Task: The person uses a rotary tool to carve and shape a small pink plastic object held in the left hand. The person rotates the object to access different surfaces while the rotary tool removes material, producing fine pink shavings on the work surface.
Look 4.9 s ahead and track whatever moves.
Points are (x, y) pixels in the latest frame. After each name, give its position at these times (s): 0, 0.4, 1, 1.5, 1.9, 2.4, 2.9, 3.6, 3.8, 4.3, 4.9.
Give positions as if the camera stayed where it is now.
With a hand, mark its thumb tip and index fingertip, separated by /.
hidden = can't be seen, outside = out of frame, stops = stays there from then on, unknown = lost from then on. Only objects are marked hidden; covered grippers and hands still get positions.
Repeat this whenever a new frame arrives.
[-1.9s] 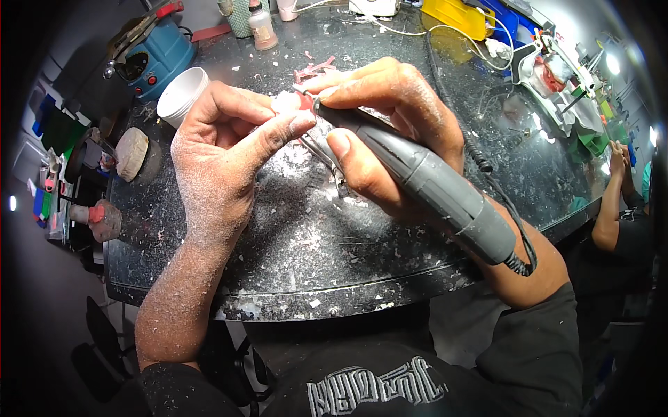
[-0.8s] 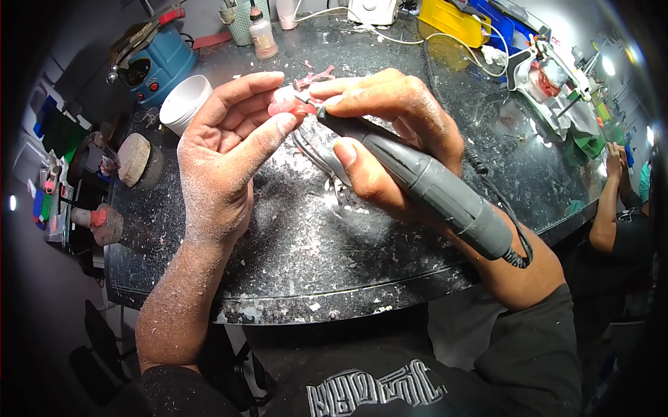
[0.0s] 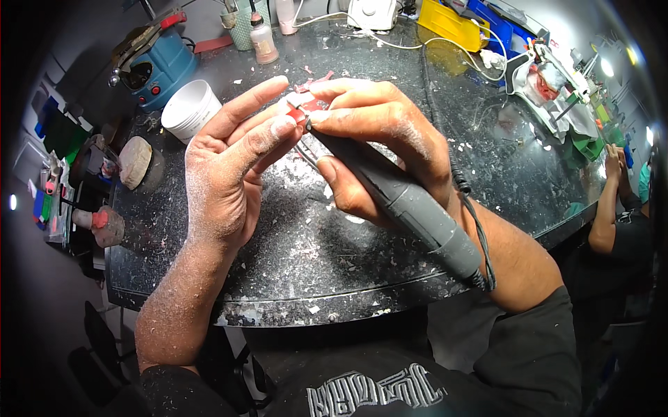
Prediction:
gray rotary tool: (397, 195) (391, 197) (388, 194) (387, 195) (384, 203) (385, 201) (383, 202) (383, 206) (383, 206) (382, 206) (387, 202)
right hand: (326, 159)/(319, 118) (325, 158)/(316, 120) (323, 159)/(312, 122) (320, 164)/(309, 124) (319, 170)/(304, 130) (315, 172)/(301, 133) (315, 168)/(302, 131) (318, 168)/(301, 131) (318, 168)/(303, 130) (315, 169)/(304, 130) (324, 164)/(306, 124)

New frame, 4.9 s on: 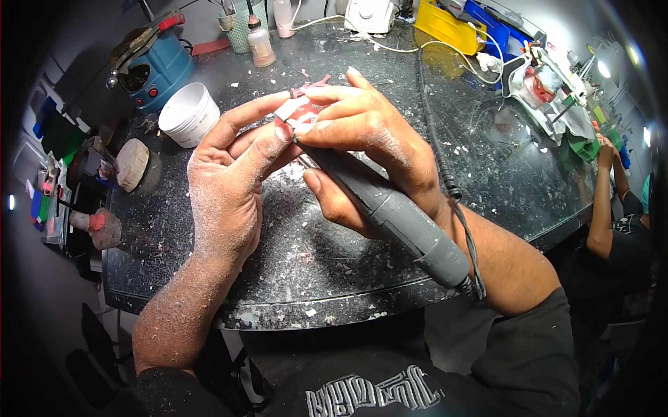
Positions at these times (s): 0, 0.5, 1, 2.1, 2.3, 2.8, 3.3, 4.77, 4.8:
left hand: (279, 125)/(278, 96) (276, 125)/(280, 98) (282, 127)/(282, 100) (278, 134)/(263, 87) (279, 134)/(257, 81) (278, 136)/(246, 76) stops
right hand: (321, 168)/(304, 129) (322, 164)/(308, 127) (322, 168)/(307, 130) (314, 179)/(297, 143) (313, 180)/(298, 141) (313, 182)/(300, 145) (316, 179)/(301, 141) stops

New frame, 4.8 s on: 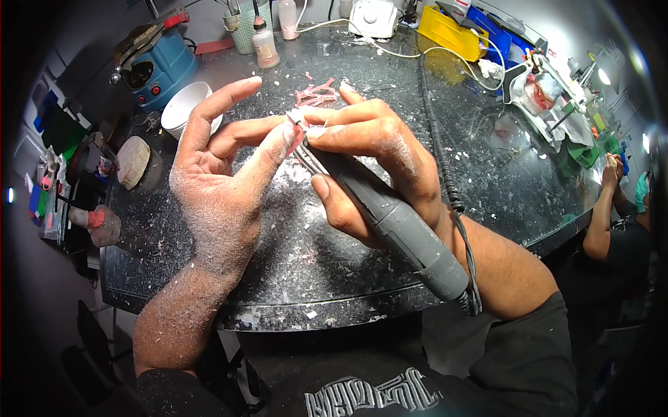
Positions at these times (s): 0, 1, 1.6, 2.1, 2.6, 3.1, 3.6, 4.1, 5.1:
gray rotary tool: (388, 214) (389, 212) (391, 212) (388, 217) (389, 217) (385, 220) (404, 159) (394, 174) (426, 168)
left hand: (286, 138)/(253, 81) (280, 135)/(257, 89) (281, 132)/(262, 93) (282, 132)/(278, 99) (280, 128)/(286, 99) (280, 127)/(285, 106) (272, 122)/(282, 95) (268, 116)/(287, 91) (251, 112)/(290, 103)
right hand: (323, 183)/(312, 143) (317, 186)/(307, 145) (322, 182)/(314, 142) (326, 179)/(312, 142) (324, 178)/(313, 141) (325, 180)/(309, 143) (325, 134)/(334, 90) (317, 158)/(323, 104) (336, 139)/(334, 100)

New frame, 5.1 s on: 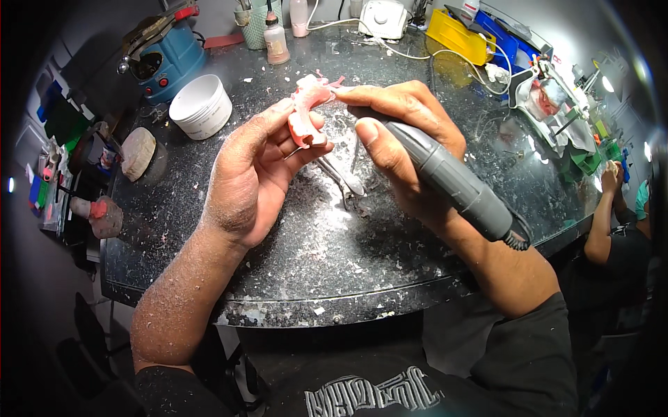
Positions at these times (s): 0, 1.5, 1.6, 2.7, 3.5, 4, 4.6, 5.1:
gray rotary tool: (438, 167) (431, 188) (432, 190) (433, 191) (433, 190) (433, 190) (436, 183) (434, 189)
pink plastic denture: (307, 111) (322, 114) (323, 113) (321, 115) (305, 112) (305, 111) (315, 114) (320, 118)
left hand: (265, 105)/(304, 98) (323, 138)/(314, 82) (323, 141)/(310, 84) (330, 144)/(316, 83) (305, 135)/(311, 89) (302, 136)/(310, 87) (312, 128)/(309, 81) (311, 127)/(313, 88)
right hand: (350, 134)/(350, 97) (353, 152)/(360, 115) (353, 152)/(361, 116) (354, 161)/(360, 118) (346, 166)/(357, 121) (346, 167)/(354, 122) (352, 151)/(365, 106) (350, 151)/(359, 112)

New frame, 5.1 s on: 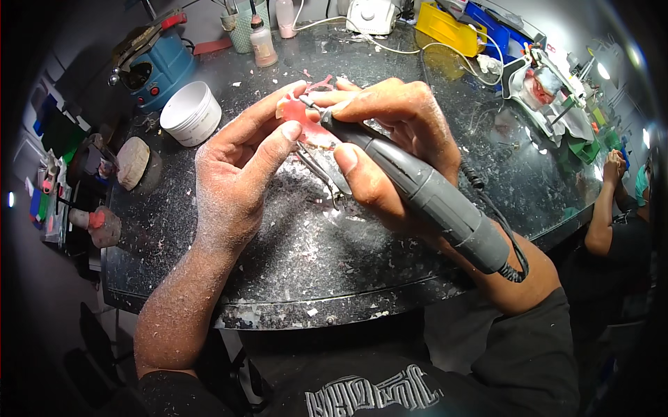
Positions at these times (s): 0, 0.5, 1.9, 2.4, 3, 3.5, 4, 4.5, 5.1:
gray rotary tool: (420, 186) (410, 201) (408, 204) (402, 213) (399, 223) (416, 206) (416, 199) stops
pink plastic denture: (304, 119) (294, 123) (302, 111) (302, 103) (302, 101) (304, 101) (311, 98) (310, 91) (310, 90)
left hand: (295, 129)/(296, 89) (292, 135)/(286, 102) (289, 150)/(280, 136) (286, 146)/(278, 134) (286, 149)/(275, 132) (294, 149)/(277, 125) (296, 141)/(287, 92) (284, 144)/(282, 95) (286, 141)/(284, 91)
right hand: (333, 151)/(338, 111) (334, 170)/(326, 128) (315, 181)/(321, 133) (316, 199)/(310, 140) (318, 200)/(315, 155) (321, 182)/(341, 124) (326, 174)/(337, 125) (324, 172)/(331, 134) (325, 174)/(328, 136)

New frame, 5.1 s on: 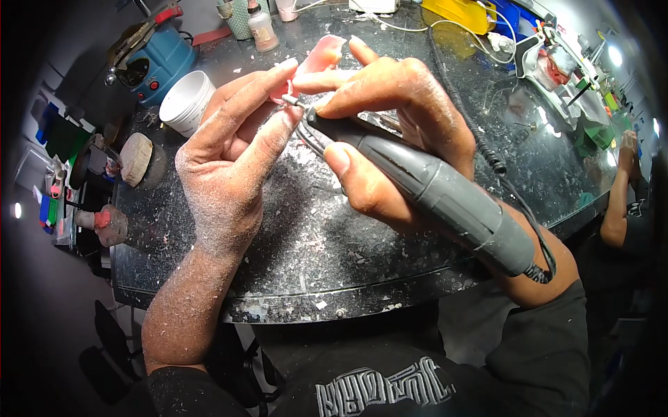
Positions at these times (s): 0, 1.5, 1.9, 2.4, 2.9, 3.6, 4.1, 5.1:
gray rotary tool: (426, 181) (445, 156) (437, 155) (419, 161) (417, 163) (432, 157) (423, 159) (423, 134)
pink plastic denture: (309, 68) (296, 76) (292, 66) (297, 75) (296, 79) (291, 80) (294, 80) (305, 88)
left hand: (286, 124)/(280, 70) (291, 117)/(272, 78) (270, 101)/(266, 68) (250, 94)/(269, 67) (252, 93)/(271, 69) (238, 92)/(269, 74) (236, 98)/(270, 79) (234, 97)/(282, 89)
right hand: (329, 158)/(329, 115) (346, 132)/(348, 70) (345, 121)/(346, 68) (336, 131)/(322, 87) (331, 138)/(314, 96) (344, 124)/(336, 82) (339, 127)/(332, 82) (337, 102)/(348, 37)

